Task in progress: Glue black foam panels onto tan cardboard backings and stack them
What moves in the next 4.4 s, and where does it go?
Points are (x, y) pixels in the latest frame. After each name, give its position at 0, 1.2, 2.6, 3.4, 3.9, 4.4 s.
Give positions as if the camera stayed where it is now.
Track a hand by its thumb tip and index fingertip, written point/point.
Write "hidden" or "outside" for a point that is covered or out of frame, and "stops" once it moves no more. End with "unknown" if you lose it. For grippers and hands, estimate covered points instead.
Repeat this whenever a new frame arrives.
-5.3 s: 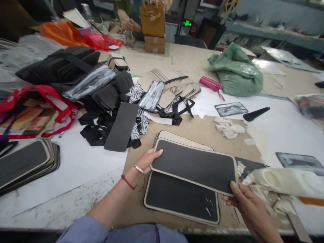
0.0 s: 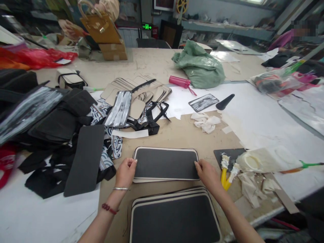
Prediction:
black foam panel: (166, 164) (168, 163) (167, 164) (170, 165) (174, 166) (184, 187)
tan cardboard backing: (166, 165) (166, 165) (166, 165) (170, 166) (175, 166) (185, 187)
left hand: (135, 161)/(134, 165) (135, 160)/(135, 165) (135, 161)/(134, 157) (137, 169)/(136, 169) (156, 170)/(161, 167) (129, 168)/(142, 163)
right hand: (196, 163)/(198, 169) (195, 162)/(198, 168) (199, 165)/(198, 165) (195, 163)/(198, 167) (201, 164)/(200, 161) unknown

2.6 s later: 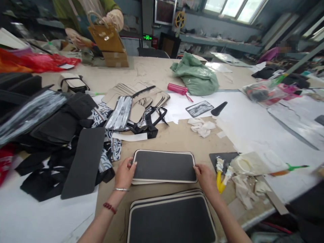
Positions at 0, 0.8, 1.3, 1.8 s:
black foam panel: (165, 166) (167, 167) (172, 167) (181, 186)
tan cardboard backing: (165, 167) (168, 167) (172, 168) (182, 186)
left hand: (134, 163)/(133, 159) (136, 170)/(135, 170) (155, 171)/(159, 169) (129, 169)/(141, 164)

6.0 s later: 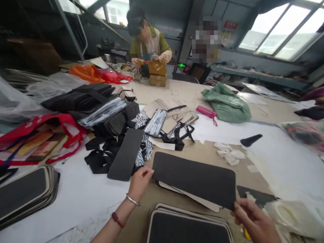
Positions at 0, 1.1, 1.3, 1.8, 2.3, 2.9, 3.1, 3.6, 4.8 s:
black foam panel: (194, 179) (188, 179) stops
tan cardboard backing: (188, 194) (188, 179) stops
left hand: (154, 170)/(152, 175) (161, 168)/(159, 173) (161, 168)/(159, 173) (160, 168)/(159, 172) (160, 169)/(158, 173) (161, 169)/(158, 173) (162, 169)/(158, 173) (162, 169)/(158, 173) (167, 166)/(160, 170)
right hand: (232, 204)/(231, 208) (219, 204)/(218, 208) (219, 203)/(217, 208) (218, 203)/(217, 209) (217, 204)/(217, 210) (222, 207)/(219, 208) (218, 203)/(220, 210) (217, 203)/(218, 211) (220, 204)/(221, 212)

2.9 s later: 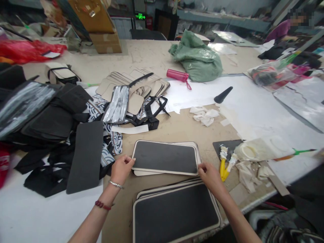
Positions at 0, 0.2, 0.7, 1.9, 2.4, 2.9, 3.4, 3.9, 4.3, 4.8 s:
black foam panel: (165, 157) (164, 157) (164, 157) (165, 158) (164, 157) (164, 156) (164, 156) (165, 155) (172, 176) (177, 214)
tan cardboard backing: (165, 158) (164, 158) (164, 158) (165, 158) (164, 158) (164, 157) (164, 157) (165, 156) (173, 178) (177, 216)
left hand: (134, 159)/(131, 165) (134, 159)/(131, 165) (134, 159)/(131, 165) (138, 154)/(132, 160) (137, 155)/(132, 160) (137, 157)/(132, 161) (137, 157)/(133, 162) (134, 157)/(130, 160) (135, 181)/(131, 181) (136, 226)/(133, 226)
right hand: (200, 169)/(199, 170) (197, 167)/(199, 172) (196, 167)/(198, 173) (198, 167)/(200, 173) (196, 166)/(200, 174) (194, 164)/(197, 169) (194, 163)/(196, 170) (197, 161)/(201, 169) (212, 186)/(217, 195) (222, 227)/(224, 234)

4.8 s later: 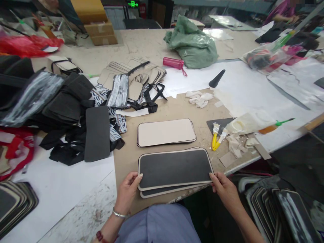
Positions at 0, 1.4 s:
left hand: (143, 175)/(141, 178) (145, 177)/(140, 184)

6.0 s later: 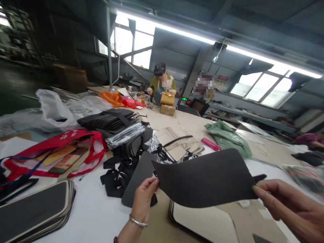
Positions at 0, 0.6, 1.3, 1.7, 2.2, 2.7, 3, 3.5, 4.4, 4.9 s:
black foam panel: (205, 180) (209, 216) (203, 216) stops
tan cardboard backing: (205, 223) (205, 223) (205, 223) (204, 218) (205, 218) (203, 216) stops
left hand: (158, 177)/(158, 177) (180, 204)/(177, 209) (180, 205)/(176, 210) (178, 205)/(177, 209) (177, 206)/(177, 210) (180, 206)/(177, 211) (180, 206)/(177, 210) (176, 206)/(174, 207) (186, 220)/(184, 204) (185, 220)/(183, 203)

